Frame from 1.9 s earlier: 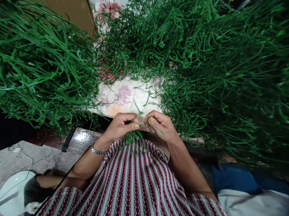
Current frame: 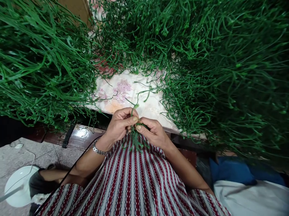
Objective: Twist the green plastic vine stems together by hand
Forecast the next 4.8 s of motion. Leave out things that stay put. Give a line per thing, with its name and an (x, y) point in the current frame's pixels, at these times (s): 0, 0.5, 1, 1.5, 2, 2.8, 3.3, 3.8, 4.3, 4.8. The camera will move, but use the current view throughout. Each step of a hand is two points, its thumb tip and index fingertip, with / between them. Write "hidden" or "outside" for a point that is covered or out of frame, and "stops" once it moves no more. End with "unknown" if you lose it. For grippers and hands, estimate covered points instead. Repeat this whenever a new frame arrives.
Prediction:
green plastic vine sprig: (136, 131) (137, 128) (139, 126) (141, 139) (138, 138) (141, 124) (142, 126) (134, 136) (134, 145) (134, 142)
left hand: (140, 117)/(135, 119) (140, 120)/(135, 122) (141, 122)/(133, 128) (141, 134)/(132, 138) (132, 126)/(131, 131) (143, 114)/(145, 116) (145, 116)/(145, 119) (138, 111)/(137, 120) (139, 117)/(134, 129) (139, 115)/(136, 127)
right hand: (136, 126)/(137, 131) (138, 125)/(143, 128) (141, 125)/(141, 127) (143, 139)/(144, 144) (154, 134)/(152, 141) (138, 123)/(137, 121) (137, 127)/(137, 127) (145, 133)/(144, 140) (149, 140)/(149, 146) (153, 137)/(151, 142)

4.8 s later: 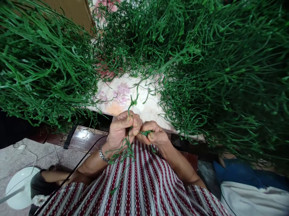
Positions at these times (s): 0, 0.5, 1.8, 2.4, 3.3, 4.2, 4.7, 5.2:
green plastic vine sprig: (131, 141) (134, 127) (138, 137) (137, 127) (151, 119) (156, 121) (158, 127) (150, 143)
left hand: (135, 115)/(133, 126) (139, 119)/(139, 119) (139, 130)/(138, 135) (139, 106)/(137, 111) (153, 105)/(155, 110) (150, 122)/(158, 118) (153, 126)/(154, 127) (142, 139)/(140, 143)
right hand: (149, 136)/(148, 141) (139, 122)/(142, 127) (150, 138)/(149, 139) (146, 124)/(149, 130) (144, 119)/(146, 115) (161, 122)/(156, 118) (151, 129)/(151, 119) (166, 141)/(158, 141)

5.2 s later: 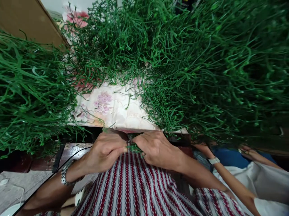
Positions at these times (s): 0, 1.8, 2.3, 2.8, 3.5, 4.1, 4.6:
right hand: (148, 142)/(141, 144) (142, 126)/(136, 124) (144, 141)/(140, 137) (171, 123)/(167, 118) (175, 118)/(174, 115) (173, 110)/(172, 109) (174, 112)/(172, 106)

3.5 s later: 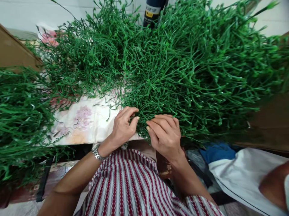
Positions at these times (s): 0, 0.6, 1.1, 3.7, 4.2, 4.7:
left hand: (137, 117)/(140, 113) (137, 112)/(141, 108) (140, 136)/(142, 133) (103, 125)/(107, 125) (104, 124)/(108, 125) (100, 125)/(104, 125)
right hand: (148, 126)/(147, 122) (146, 118)/(145, 117) (148, 119)/(146, 113) unknown

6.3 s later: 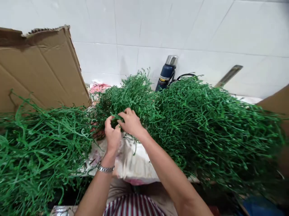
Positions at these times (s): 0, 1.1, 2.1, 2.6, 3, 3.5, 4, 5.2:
green plastic vine sprig: hidden (129, 150) (123, 164) (128, 164) (130, 167) (137, 181) (152, 184) (139, 180)
tangled clump of green plastic stems: (135, 99) hidden (129, 110) stops
left hand: (118, 124)/(115, 116) (123, 161)/(129, 153) (113, 155)/(117, 144) (106, 163)/(109, 143) (99, 181)/(109, 167) (135, 159)/(139, 156) (126, 147)/(131, 139) (138, 170)/(138, 172)

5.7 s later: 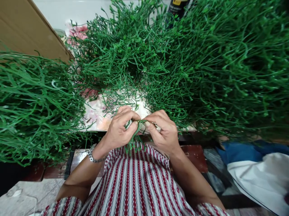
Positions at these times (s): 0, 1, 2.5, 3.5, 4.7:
green plastic vine sprig: (136, 132) (141, 133) (135, 144) (129, 154) (130, 138)
left hand: (136, 121)/(140, 123) (138, 125)/(140, 129) (132, 140)/(127, 150) (126, 144)/(119, 152) (128, 131)/(131, 134)
right hand: (146, 122)/(143, 122) (140, 130)/(142, 124) (146, 147)/(148, 152) (150, 152)/(154, 158) (137, 131)/(138, 127)

